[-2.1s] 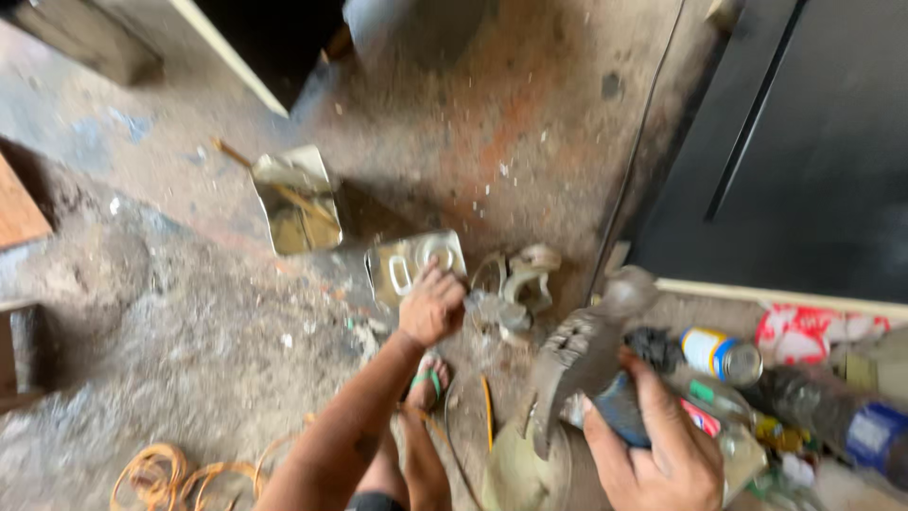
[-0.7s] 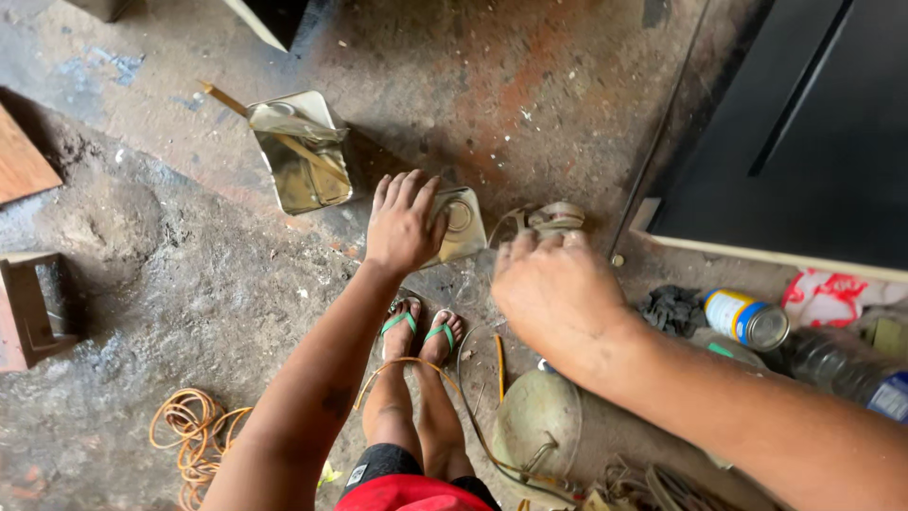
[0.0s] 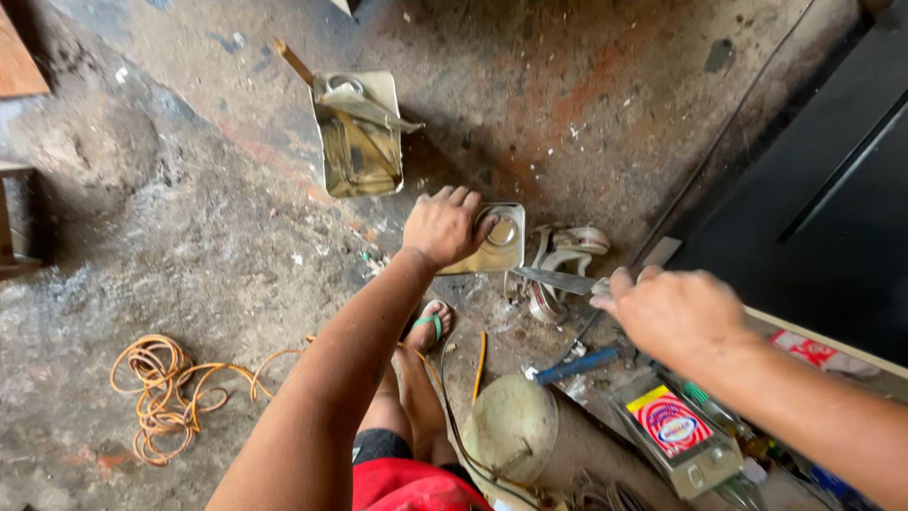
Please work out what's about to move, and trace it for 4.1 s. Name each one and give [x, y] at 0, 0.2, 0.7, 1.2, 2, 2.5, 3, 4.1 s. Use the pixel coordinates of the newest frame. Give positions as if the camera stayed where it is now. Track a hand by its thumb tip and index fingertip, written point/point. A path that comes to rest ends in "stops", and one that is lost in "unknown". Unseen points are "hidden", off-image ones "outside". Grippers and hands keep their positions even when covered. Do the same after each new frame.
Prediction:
large knife: [582, 285] [569, 293] [582, 282] [576, 279] [558, 275] [554, 281] [555, 276] [542, 270]
rectangular metal can with white handle: [485, 240] [484, 242] [482, 244] [476, 245] [474, 238] [477, 245] [475, 239] [461, 240]
right hand: [599, 305]/[639, 296] [582, 319]/[610, 295] [610, 299]/[616, 270] [605, 291]/[608, 268] [576, 288]/[591, 285] [570, 282]/[588, 274] [568, 287]/[574, 266] [594, 275]/[562, 256]

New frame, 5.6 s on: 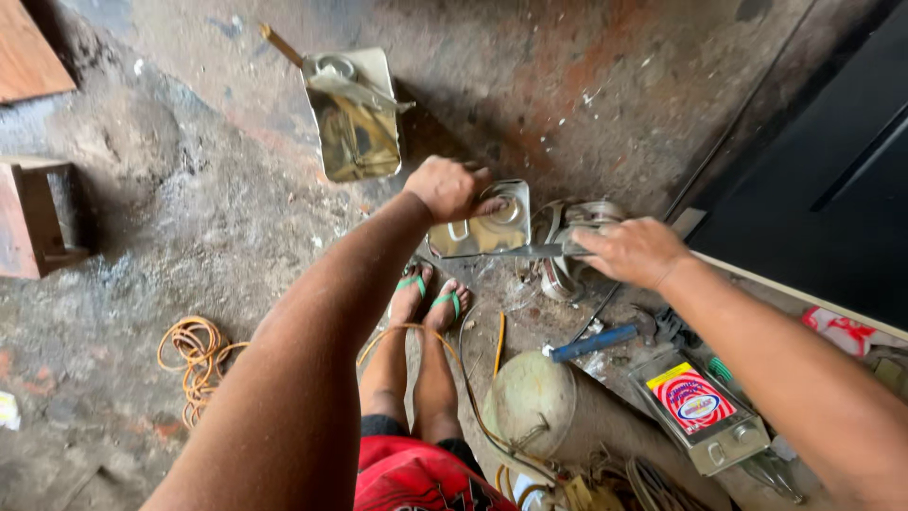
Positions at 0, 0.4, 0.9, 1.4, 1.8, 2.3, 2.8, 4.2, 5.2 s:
large knife: [550, 250] [539, 241] [537, 251] [542, 259] [541, 258] [536, 261] [549, 325] [462, 332] [450, 318]
rectangular metal can with white handle: [480, 221] [473, 212] [471, 220] [470, 223] [470, 226] [470, 224] [473, 228] [464, 205] [462, 208]
left hand: [502, 204]/[482, 179] [494, 194]/[471, 171] [494, 198]/[473, 173] [494, 207]/[471, 183] [493, 207]/[471, 182] [493, 208]/[471, 183] [498, 212]/[473, 186] [440, 265]/[412, 184] [428, 258]/[408, 182]
right hand: [588, 259]/[578, 232] [581, 245]/[571, 221] [574, 253]/[564, 229] [585, 269]/[573, 243] [578, 266]/[569, 240] [566, 269]/[562, 247] [552, 380]/[551, 355] [463, 365]/[453, 357] [461, 334]/[449, 337]

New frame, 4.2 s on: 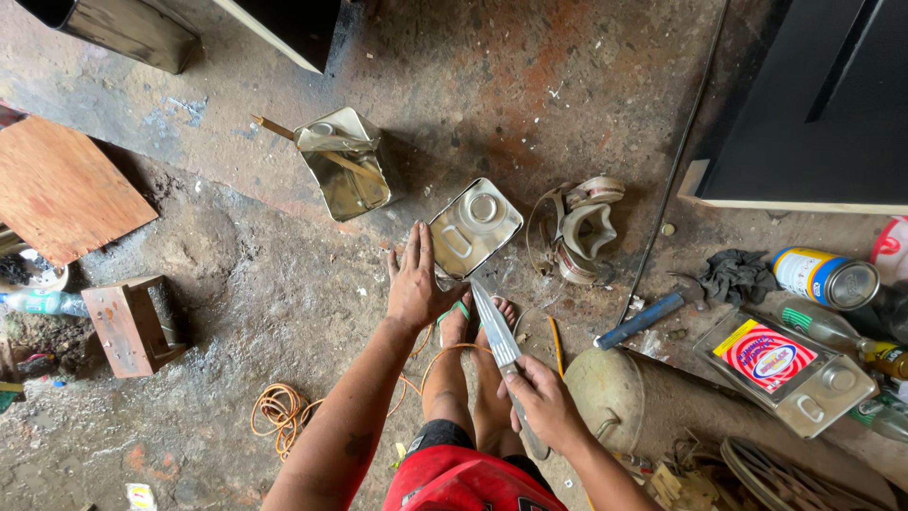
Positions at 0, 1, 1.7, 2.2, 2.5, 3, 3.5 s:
large knife: [501, 345] [493, 335] [483, 300] [484, 301] [495, 296] [563, 226] [565, 309]
rectangular metal can with white handle: [471, 229] [472, 232] [466, 227] [468, 232] [467, 231] [468, 227] [443, 231]
left hand: [466, 288]/[420, 224] [456, 285]/[417, 223] [456, 283]/[416, 228] [472, 280]/[424, 228] [469, 281]/[418, 225] [459, 282]/[414, 228] [449, 286]/[415, 249]
right hand: [508, 375]/[499, 371] [507, 348]/[496, 353] [476, 311]/[485, 321] [478, 308]/[474, 298] [492, 297]/[494, 291] [554, 230]/[557, 225] [571, 325]/[579, 301]

